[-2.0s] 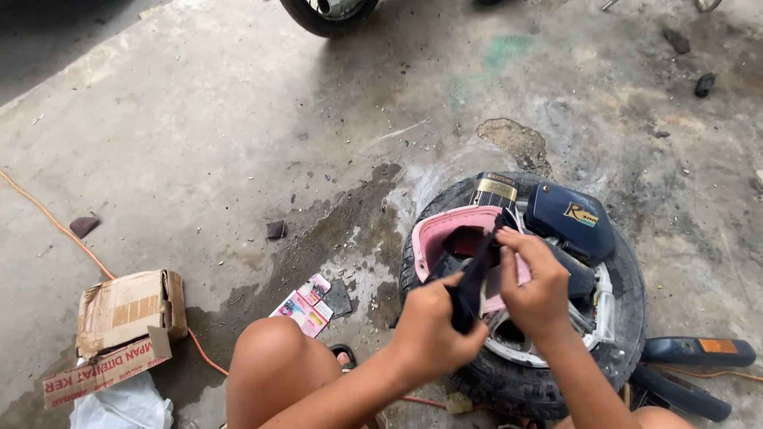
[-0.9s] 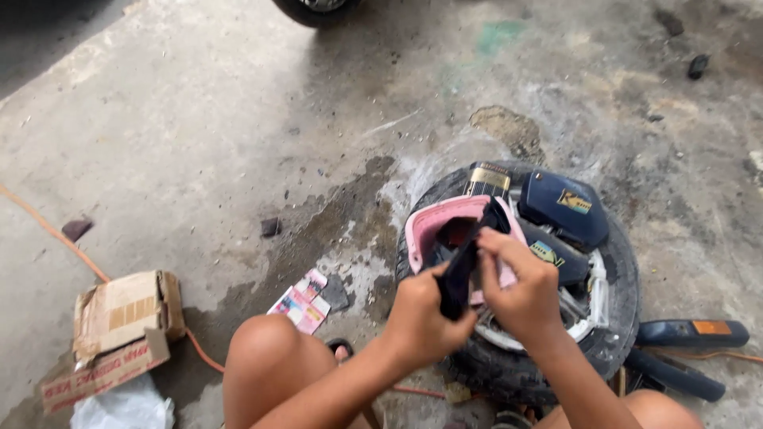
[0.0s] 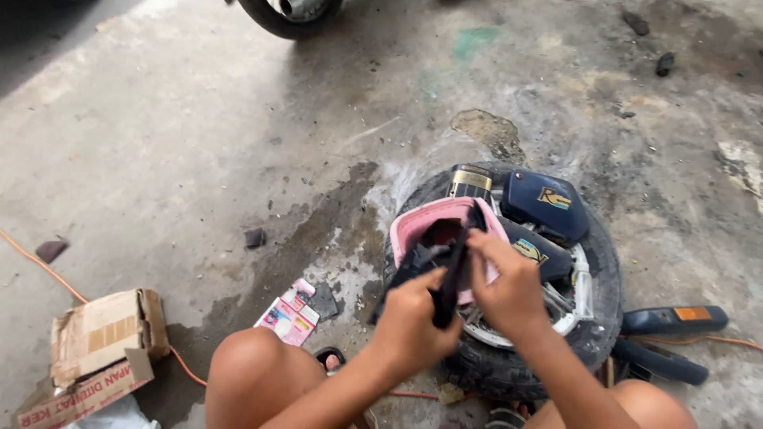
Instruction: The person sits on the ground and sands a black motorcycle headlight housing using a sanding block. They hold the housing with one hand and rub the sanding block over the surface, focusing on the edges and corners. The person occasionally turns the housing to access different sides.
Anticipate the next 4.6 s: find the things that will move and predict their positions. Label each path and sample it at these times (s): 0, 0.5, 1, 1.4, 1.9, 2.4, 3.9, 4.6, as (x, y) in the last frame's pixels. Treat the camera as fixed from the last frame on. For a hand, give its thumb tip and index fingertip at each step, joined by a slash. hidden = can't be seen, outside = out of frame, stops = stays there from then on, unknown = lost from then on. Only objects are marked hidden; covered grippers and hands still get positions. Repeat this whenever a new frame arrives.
dark blue-black headlight housing: (453, 272) (436, 246) (448, 255) (455, 277) (452, 293) (456, 289) (448, 296) (447, 305)
reddish-brown folded sandpaper: hidden (486, 222) (508, 234) (560, 263) (522, 262) (538, 256) (510, 271) (486, 277)
left hand: (450, 316)/(456, 287) (425, 289)/(407, 292) (404, 301)/(410, 277) (394, 325)/(409, 288) (400, 334)/(404, 319) (400, 329)/(402, 318) (398, 327)/(385, 321) (402, 327)/(397, 316)
right hand: (476, 256)/(470, 238) (480, 240)/(478, 224) (518, 252)/(511, 232) (569, 271)/(568, 249) (523, 268)/(525, 243) (530, 267)/(533, 249) (505, 271)/(508, 267) (472, 285)/(488, 286)

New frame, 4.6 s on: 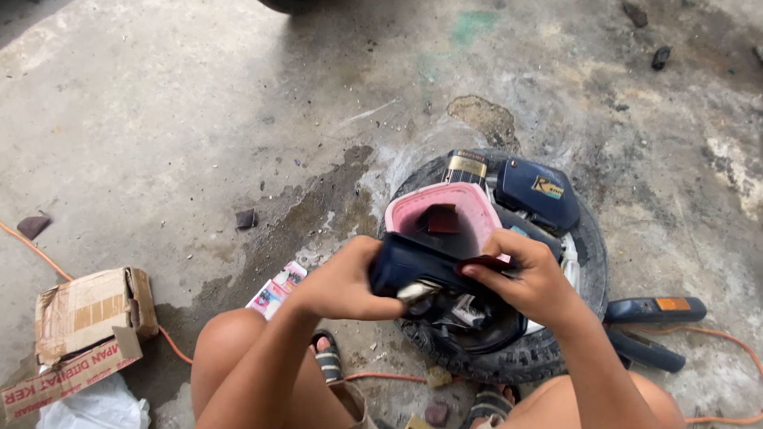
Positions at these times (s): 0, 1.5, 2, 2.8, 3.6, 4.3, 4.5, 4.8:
dark blue-black headlight housing: (444, 290) (424, 302) (410, 279) (403, 271) (424, 311) (410, 270) (429, 314) (424, 314)
reddish-brown folded sandpaper: (482, 265) (456, 246) (454, 269) (454, 277) (456, 254) (469, 279) (468, 265) (466, 265)
left hand: (399, 311)/(394, 300) (433, 229)/(413, 243) (406, 206)/(388, 213) (391, 201)/(374, 211) (425, 241)/(403, 247) (392, 203)/(374, 218) (429, 239)/(410, 245) (421, 236)/(404, 245)
right hand: (467, 271)/(483, 273) (446, 245)/(447, 268) (436, 267)/(436, 293) (444, 273)/(447, 302) (439, 253)/(444, 281) (457, 278)/(459, 274) (455, 264)/(456, 265) (451, 267)/(452, 269)

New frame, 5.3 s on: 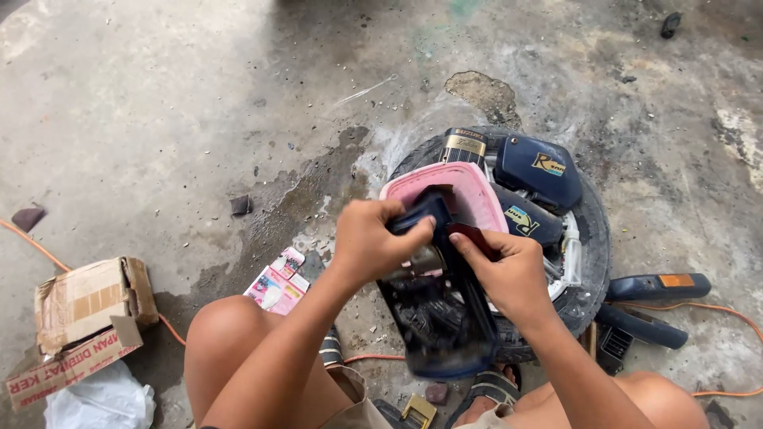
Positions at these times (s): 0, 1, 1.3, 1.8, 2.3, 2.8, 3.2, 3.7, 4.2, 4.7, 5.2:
dark blue-black headlight housing: (435, 292) (410, 260) (417, 235) (421, 193) (443, 231) (427, 195) (397, 195) (382, 190) (410, 206) (415, 210) (410, 196)
reddish-brown folded sandpaper: (471, 240) (480, 285) (483, 266) (487, 229) (517, 208) (490, 238) (477, 211) (452, 216) (469, 193) (470, 191) (468, 220)
left hand: (431, 224)/(410, 232) (382, 163)/(363, 194) (390, 155)/(363, 129) (410, 172)/(387, 154) (465, 214)/(410, 161) (436, 167)/(388, 134) (408, 172)/(358, 137) (375, 166)/(335, 140) (415, 179)/(369, 149) (422, 184)/(380, 162) (414, 172)/(368, 152)
right hand: (457, 240)/(457, 242) (463, 286)/(456, 281) (468, 264)/(460, 263) (465, 223)/(471, 219) (498, 196)/(506, 210) (471, 228)/(477, 245) (465, 205)/(472, 210) (451, 218)/(451, 210) (456, 191)/(464, 190) (456, 189)/(461, 192) (448, 212)/(455, 207)

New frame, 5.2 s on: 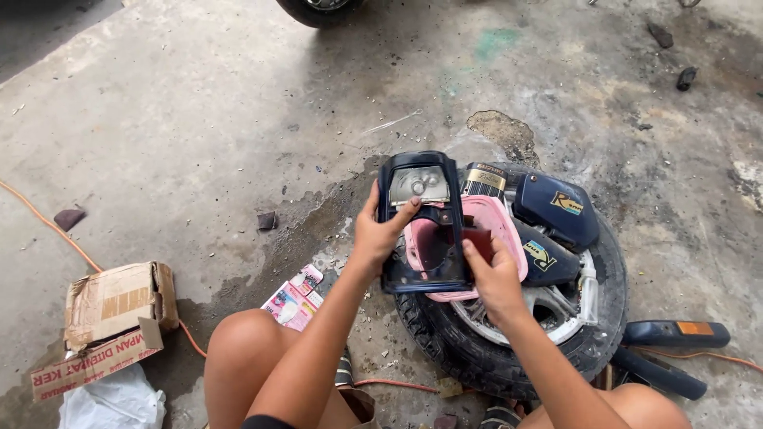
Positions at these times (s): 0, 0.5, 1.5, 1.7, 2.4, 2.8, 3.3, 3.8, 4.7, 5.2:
dark blue-black headlight housing: (423, 223) (422, 223) (419, 218) (422, 216) (422, 220) (438, 239) (433, 228) (417, 212) (416, 218) (440, 245)
reddish-brown folded sandpaper: (478, 248) (478, 235) (476, 248) (483, 245) (481, 240) (502, 224) (489, 237) (471, 250) (469, 249) (507, 216)
left hand: (429, 200)/(384, 180) (416, 187)/(386, 174) (402, 184)/(382, 169) (400, 180)/(379, 164) (389, 189)/(373, 172) (416, 202)/(400, 181) (405, 195)/(393, 182) (379, 180)/(371, 164) (383, 185)/(374, 171) (423, 203)/(410, 179)
right hand: (459, 240)/(465, 235) (466, 234)/(466, 230) (459, 238)/(461, 230) (462, 245)/(464, 239) (461, 238)/(460, 243) (484, 221)/(482, 229) (476, 229)/(474, 225) (460, 249)/(451, 258) (461, 249)/(453, 255) (497, 214)/(484, 214)

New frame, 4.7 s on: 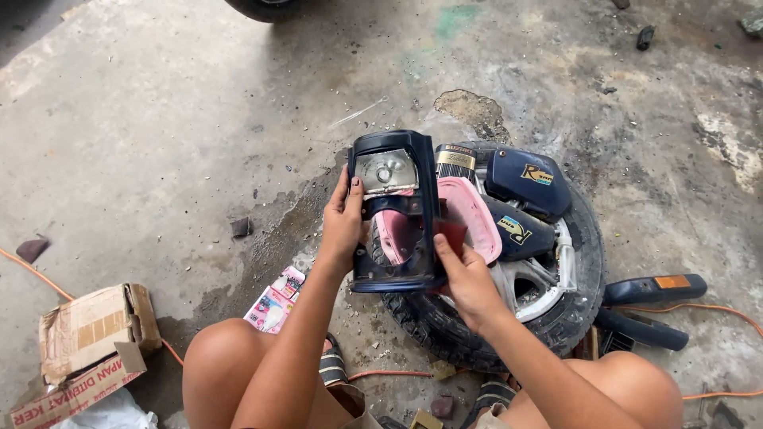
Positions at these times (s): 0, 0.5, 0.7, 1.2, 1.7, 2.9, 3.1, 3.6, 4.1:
dark blue-black headlight housing: (393, 212) (421, 237) (416, 237) (404, 212) (427, 233) (365, 277) (317, 248) (376, 258) (445, 224)
reddish-brown folded sandpaper: (449, 238) (485, 202) (470, 209) (460, 234) (482, 209) (408, 198) (378, 224) (429, 205) (500, 221)
left hand: (357, 182)/(348, 169) (398, 196)/(384, 174) (393, 202)/(376, 179) (365, 180)/(354, 164) (404, 192)/(391, 175) (319, 246)/(291, 219) (255, 243)/(234, 217) (330, 247)/(312, 209) (400, 203)/(377, 161)
right hand: (441, 239)/(435, 246) (474, 201)/(462, 202) (462, 204)/(459, 192) (448, 232)/(431, 227) (469, 210)/(468, 195) (399, 200)/(382, 218) (376, 231)/(367, 246) (421, 208)/(401, 221) (497, 231)/(466, 231)

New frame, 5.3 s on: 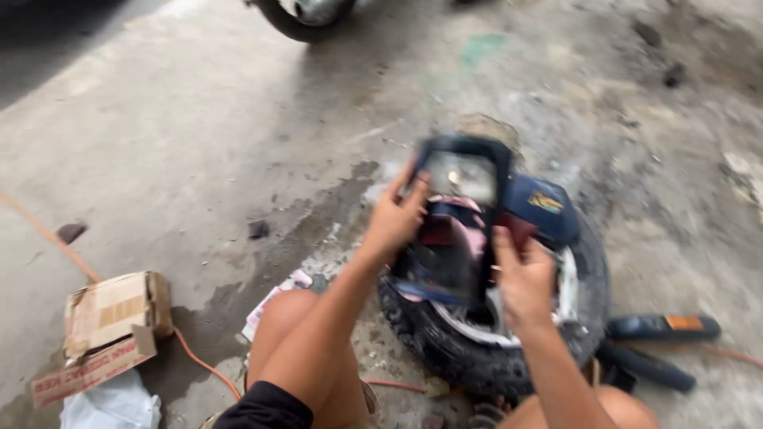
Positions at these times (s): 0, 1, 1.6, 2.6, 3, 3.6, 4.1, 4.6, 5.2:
dark blue-black headlight housing: (453, 220) (433, 235) (419, 241) (429, 217) (415, 208) (403, 209) (409, 212) (437, 236) (448, 218)
reddish-brown folded sandpaper: (516, 234) (495, 254) (472, 244) (495, 243) (481, 265) (453, 266) (478, 262) (494, 234) (501, 224)
left hand: (423, 181)/(410, 168) (405, 189)/(417, 204) (454, 242)/(395, 191) (456, 220)/(395, 172) (448, 231)/(365, 157) (430, 214)/(355, 174) (441, 220)/(360, 172) (458, 235)/(387, 183) (432, 221)/(426, 233)
right hand: (503, 232)/(502, 235) (488, 242)/(480, 243) (458, 239)/(463, 235) (477, 247)/(484, 236) (470, 258)/(470, 262) (475, 285)/(448, 260) (460, 256)/(474, 253) (476, 225)/(480, 228) (492, 209)/(496, 213)

